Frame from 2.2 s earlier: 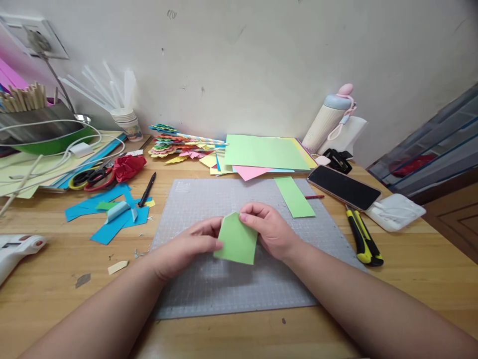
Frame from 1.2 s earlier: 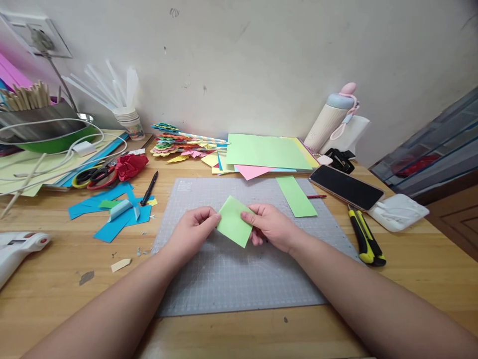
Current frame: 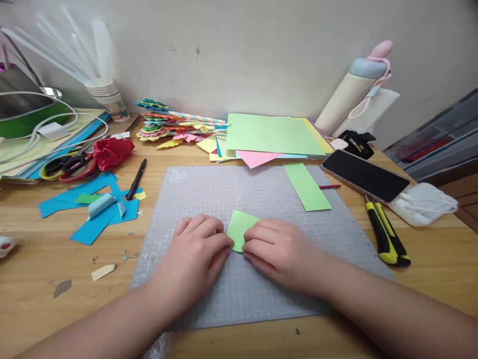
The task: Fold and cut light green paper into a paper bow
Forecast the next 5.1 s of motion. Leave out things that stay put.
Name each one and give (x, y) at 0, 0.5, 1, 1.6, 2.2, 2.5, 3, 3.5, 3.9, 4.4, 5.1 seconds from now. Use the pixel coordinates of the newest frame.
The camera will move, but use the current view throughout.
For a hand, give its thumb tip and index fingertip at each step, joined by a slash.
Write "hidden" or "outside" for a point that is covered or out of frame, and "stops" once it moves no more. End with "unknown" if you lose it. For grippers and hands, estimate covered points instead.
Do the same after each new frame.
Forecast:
left hand: (226, 246)/(232, 250) (234, 251)/(235, 255) (235, 249)/(235, 255) (222, 245)/(231, 252) (221, 250)/(227, 256) stops
right hand: (248, 252)/(247, 255) (253, 250)/(248, 257) (245, 250)/(244, 256) (242, 245)/(243, 254) (242, 244)/(244, 253) (239, 243)/(240, 251) (243, 245)/(244, 252) (240, 242)/(243, 249) (241, 251)/(241, 255) (242, 245)/(242, 255) (243, 245)/(244, 252)

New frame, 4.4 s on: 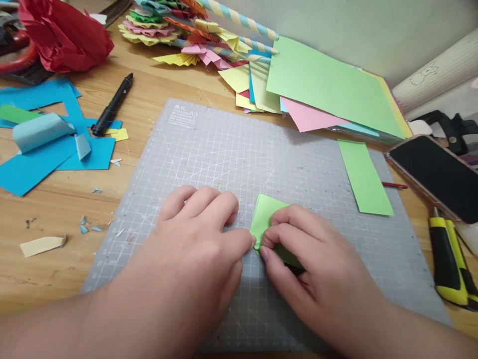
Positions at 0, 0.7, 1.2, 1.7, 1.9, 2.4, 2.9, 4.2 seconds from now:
folded light green paper square: (266, 220) (262, 222) (263, 220) (267, 224) (270, 224) (274, 226) (274, 225) (281, 231)
left hand: (235, 240)/(240, 256) (239, 242)/(242, 255) (240, 266)/(245, 264) (237, 257)/(252, 258) (237, 269)/(258, 256) (234, 254)/(255, 258) (242, 250)/(248, 259) (240, 238)/(251, 250)
right hand: (273, 245)/(268, 258) (270, 243)/(272, 254) (271, 244)/(274, 258) (277, 241)/(284, 259) (279, 240)/(285, 258) (291, 246)/(291, 264) (287, 247)/(297, 253) (338, 309)/(315, 296)

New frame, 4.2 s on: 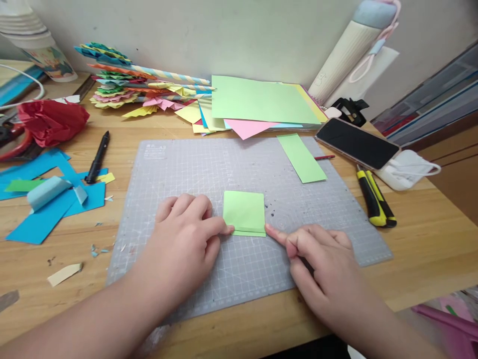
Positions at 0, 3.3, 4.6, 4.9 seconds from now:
folded light green paper square: (244, 213) (244, 225) (242, 310) (246, 288)
left hand: (214, 227)/(227, 235) (206, 267)/(213, 266) (229, 268)/(224, 279) (234, 262)/(236, 259)
right hand: (294, 254)/(278, 251) (257, 211)/(247, 202) (244, 293)/(251, 269) (248, 269)/(263, 276)

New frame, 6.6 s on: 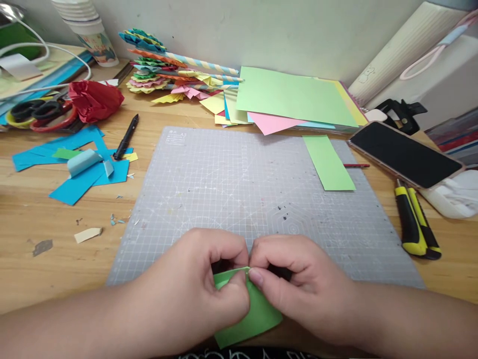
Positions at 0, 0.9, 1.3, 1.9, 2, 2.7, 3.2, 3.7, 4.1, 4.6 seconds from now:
folded light green paper square: (249, 311) (258, 289) (244, 284) (246, 273) (240, 267) (242, 219) (229, 223) (227, 219) stops
left hand: (239, 284)/(230, 296) (222, 257)/(234, 261) (246, 249)/(226, 267) (244, 242)/(229, 258) (242, 235)/(232, 241) (245, 255)/(254, 240) (232, 246)/(225, 256) (238, 247)/(234, 261) (238, 243)/(235, 256) (235, 243)/(236, 255)
right hand: (252, 274)/(268, 296) (267, 237)/(286, 260) (253, 247)/(263, 263) (255, 245)/(262, 238) (253, 250)/(259, 238) (260, 211)/(267, 210) (259, 249)/(248, 252) (266, 261)/(240, 250) (267, 264)/(240, 254) (267, 264)/(246, 261)

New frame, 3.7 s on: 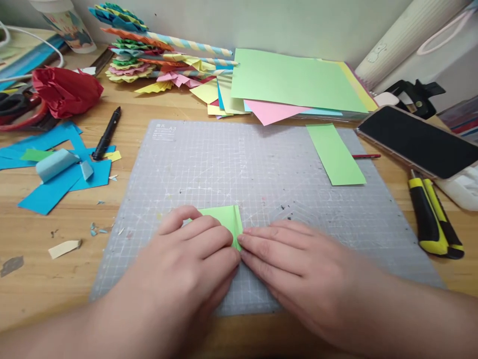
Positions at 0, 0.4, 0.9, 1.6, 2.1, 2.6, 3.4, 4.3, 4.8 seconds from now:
left hand: (237, 258)/(233, 273) (237, 253)/(234, 267) (234, 253)/(235, 266) (231, 255)/(228, 266) (232, 249)/(227, 262) (231, 250)/(226, 264) (234, 249)/(231, 259) (234, 249)/(232, 261) (231, 250)/(230, 263)
right hand: (270, 273)/(239, 260) (271, 277)/(239, 263) (272, 277)/(246, 271) (270, 276)/(240, 268) (268, 278)/(242, 271) (275, 270)/(246, 273) unknown

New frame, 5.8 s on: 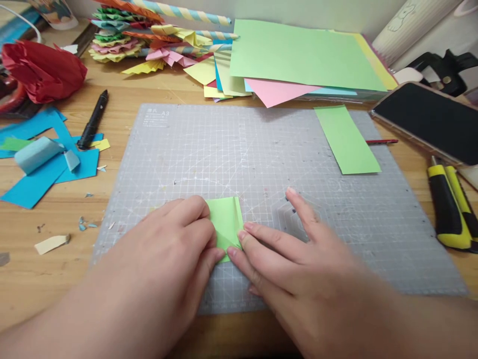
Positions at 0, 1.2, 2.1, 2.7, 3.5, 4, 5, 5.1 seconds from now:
folded light green paper square: (223, 224) (213, 232) (211, 232) (210, 237) (240, 291) (273, 308) outside hidden
left hand: (219, 242)/(214, 261) (193, 248)/(181, 267) (207, 298)/(226, 260) (157, 311)/(181, 273) (222, 293)/(219, 313) (251, 289)/(255, 316) unknown
right hand: (263, 278)/(238, 268) (247, 280)/(222, 257) (260, 288)/(240, 276) (258, 284)/(231, 268) (272, 279)/(258, 283) (291, 297)/(281, 312) unknown

